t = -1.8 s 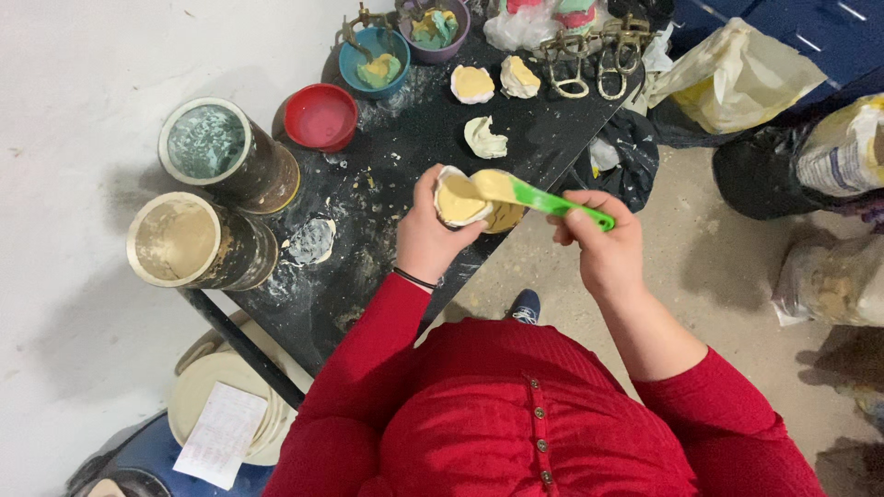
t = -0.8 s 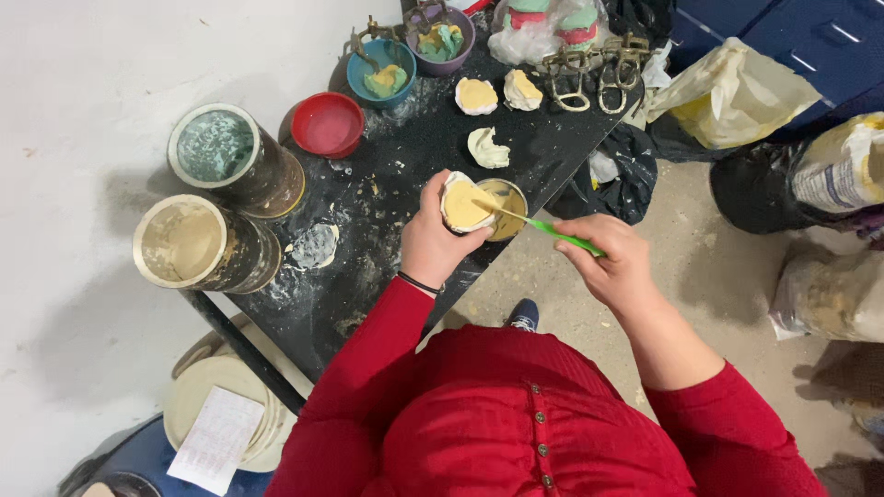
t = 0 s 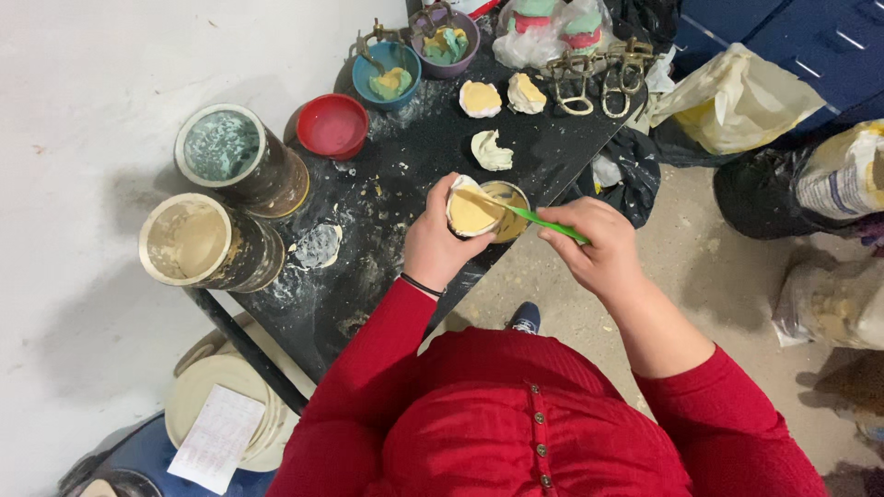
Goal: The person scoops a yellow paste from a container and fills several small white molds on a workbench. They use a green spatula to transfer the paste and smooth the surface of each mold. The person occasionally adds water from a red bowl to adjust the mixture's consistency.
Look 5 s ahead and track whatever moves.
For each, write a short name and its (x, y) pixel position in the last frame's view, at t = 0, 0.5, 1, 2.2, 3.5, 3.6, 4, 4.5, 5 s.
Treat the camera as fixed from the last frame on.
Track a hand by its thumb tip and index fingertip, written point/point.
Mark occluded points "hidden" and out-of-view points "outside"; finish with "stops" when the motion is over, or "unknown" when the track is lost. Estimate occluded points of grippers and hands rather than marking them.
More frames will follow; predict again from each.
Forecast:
green spatula: (525, 214) (549, 205) (543, 205) (552, 227) (576, 249) (578, 238) (548, 233) (597, 228) (447, 229)
white mold filled with yellow paste: (474, 208) (430, 163) (435, 130) (433, 122) stops
left hand: (492, 237)/(450, 173) (446, 186)/(405, 141) (447, 155)/(413, 111) (526, 247)/(504, 167) (520, 233)/(508, 163) (526, 244)/(509, 163) (521, 232)/(506, 163) (495, 257)/(455, 184) (254, 274)/(197, 257)
right hand: (539, 225)/(536, 210) (578, 207)/(568, 199) (566, 210)/(559, 199) (571, 238)/(568, 230) (597, 264)/(589, 257) (593, 254)/(592, 239) (559, 231)/(560, 236) (613, 242)/(597, 242) (465, 258)/(454, 244)

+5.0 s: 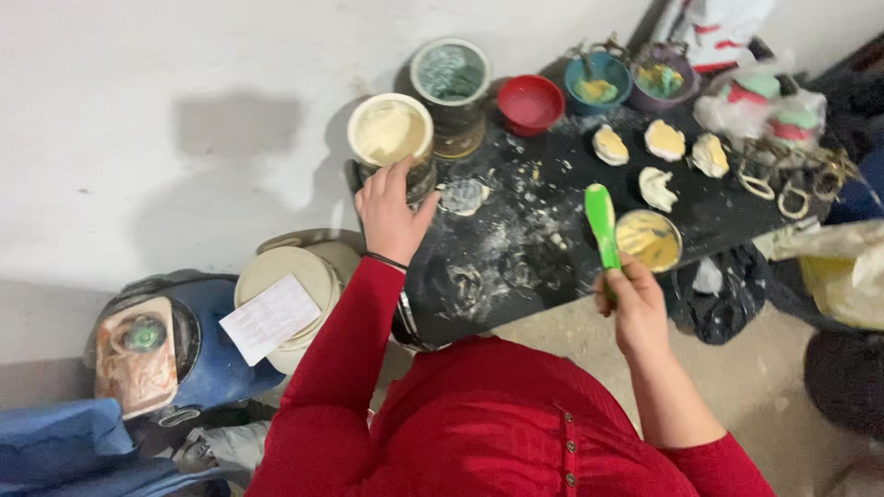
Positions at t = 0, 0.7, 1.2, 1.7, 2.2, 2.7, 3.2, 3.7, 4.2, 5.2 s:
green spatula: (606, 242) (484, 211) (614, 216) (668, 254) (643, 232) (646, 243) (682, 239) (691, 256) (658, 226) (642, 249)
tall canister of cream powder: (392, 146) (391, 158) (519, 200) (600, 226) (605, 221) stops
left hand: (436, 195)/(409, 157) (408, 177)/(386, 173) (510, 237)/(493, 217) (592, 262)/(587, 234) (614, 257)/(612, 231) (614, 256)/(612, 235) (614, 254)/(612, 233) (612, 248)/(611, 226) (613, 258)/(612, 235) (615, 260)/(613, 239)
right hand: (612, 272)/(604, 257) (492, 243)/(486, 224) (617, 252)/(625, 222) (678, 273)/(699, 261) (654, 236)/(652, 225) (677, 238)/(671, 239) (722, 237)/(714, 236) (690, 264)/(696, 253) (665, 235)/(656, 221) (673, 247)/(668, 245)

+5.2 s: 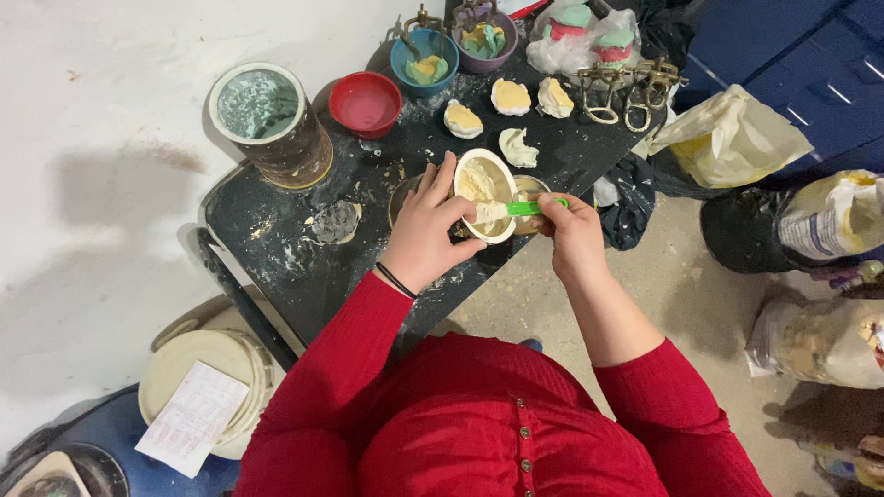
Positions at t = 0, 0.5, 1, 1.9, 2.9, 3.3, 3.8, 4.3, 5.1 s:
green spatula: (514, 210) (571, 185) (556, 210) (508, 204) (530, 190) (539, 190) (576, 189) (560, 213) (497, 216)
left hand: (480, 243)/(469, 224) (474, 231)/(460, 213) (471, 234)/(459, 215) (475, 243)/(464, 224) (475, 239)/(463, 220) (476, 241)/(465, 221) (463, 231)/(450, 214) (470, 236)/(457, 218) (475, 248)/(465, 228)
right hand: (540, 199)/(536, 197) (612, 177)/(605, 174) (548, 230)/(548, 224) (515, 197)/(508, 198) (550, 186)/(544, 184) (554, 183)/(546, 183) (594, 194)/(588, 188) (564, 224)/(559, 213) (496, 210)/(491, 208)

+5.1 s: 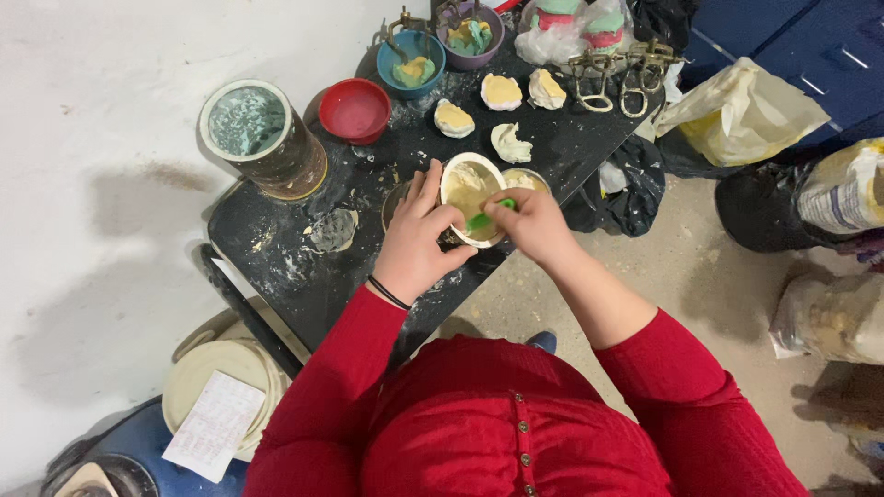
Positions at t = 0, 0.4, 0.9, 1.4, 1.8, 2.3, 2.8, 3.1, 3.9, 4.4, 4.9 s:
green spatula: (483, 218) (502, 207) (568, 170) (542, 194) (536, 208) (477, 218) (423, 224) (403, 245) stops
small mixing bowl of yellow paste: (524, 193) (524, 193) (524, 193) (524, 193) (515, 198) (470, 201) (443, 201) (438, 203) (440, 212) (454, 212) (465, 217)
tall canister of cream powder: (454, 206) (454, 204) (445, 199) (431, 198) (353, 213) (227, 211) (214, 211) stops
red bowl: (354, 110) (354, 110) (354, 110) (354, 110) (354, 110) (354, 110) (354, 110) (354, 110) (386, 106) (504, 178) (522, 199)
left hand: (469, 249)/(458, 230) (469, 245)/(456, 228) (454, 235)/(441, 217) (430, 234)/(417, 216) (353, 247)/(329, 234) (243, 233)/(214, 235) (236, 229)/(203, 229) (262, 249)/(198, 236) (421, 228)/(404, 208) (430, 210)/(431, 187) (438, 213)/(431, 192)
right hand: (488, 209)/(485, 208) (523, 199)/(518, 195) (601, 166)/(591, 164) (556, 205)/(555, 195) (545, 181)/(541, 190) (501, 194)/(494, 202) (468, 188)/(466, 196) (430, 154)/(430, 158) (413, 144)/(420, 123) (523, 214)/(537, 200) (542, 234)/(555, 220)

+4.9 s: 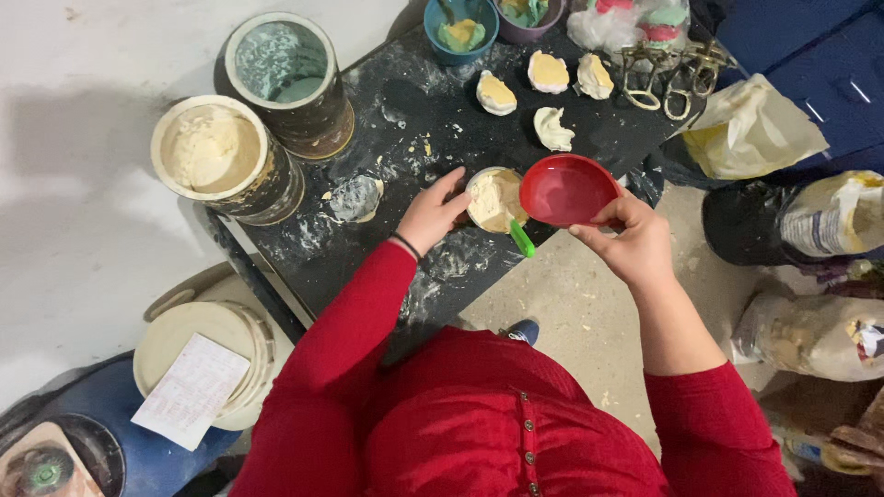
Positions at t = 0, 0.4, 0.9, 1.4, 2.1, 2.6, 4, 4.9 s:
green spatula: (517, 232) (517, 232) (517, 232) (517, 232) (517, 232) (517, 232) (629, 213) (583, 213)
small mixing bowl of yellow paste: (497, 200) (497, 200) (497, 200) (497, 200) (497, 200) (497, 200) (533, 208) (532, 206)
red bowl: (568, 191) (560, 191) (563, 188) (569, 189) (475, 114) (400, 78) (410, 79) (410, 79)
left hand: (471, 194)/(462, 170) (469, 240)/(450, 198) (472, 251)/(450, 206) (478, 254)/(455, 208) (474, 286)/(473, 265) (434, 287)/(431, 269) (538, 244)/(528, 170) (539, 239)/(530, 168)
right hand: (579, 229)/(594, 216) (571, 226)/(585, 214) (574, 224)/(589, 212) (577, 223)/(594, 212) (496, 154)/(508, 137) (423, 112)/(427, 101) (565, 222)/(563, 208) (536, 213)/(534, 210)

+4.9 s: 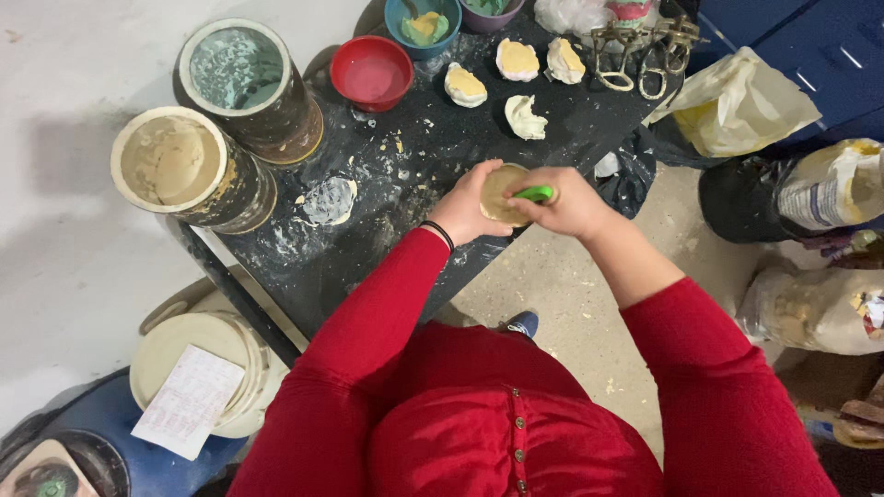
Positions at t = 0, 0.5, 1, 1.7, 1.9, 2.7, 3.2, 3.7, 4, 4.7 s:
green spatula: (528, 195) (534, 200) (543, 191) (547, 191) (526, 196) (536, 178) (533, 176) (529, 178) (525, 203) (539, 178)
right hand: (508, 201)/(507, 198) (519, 211)/(515, 201) (525, 201)/(523, 189) (534, 202)/(531, 194) (509, 207)/(508, 199) (520, 188)/(517, 178) (515, 187)/(515, 177) (512, 187)/(509, 177) (509, 214)/(507, 206) (520, 179)/(529, 166)

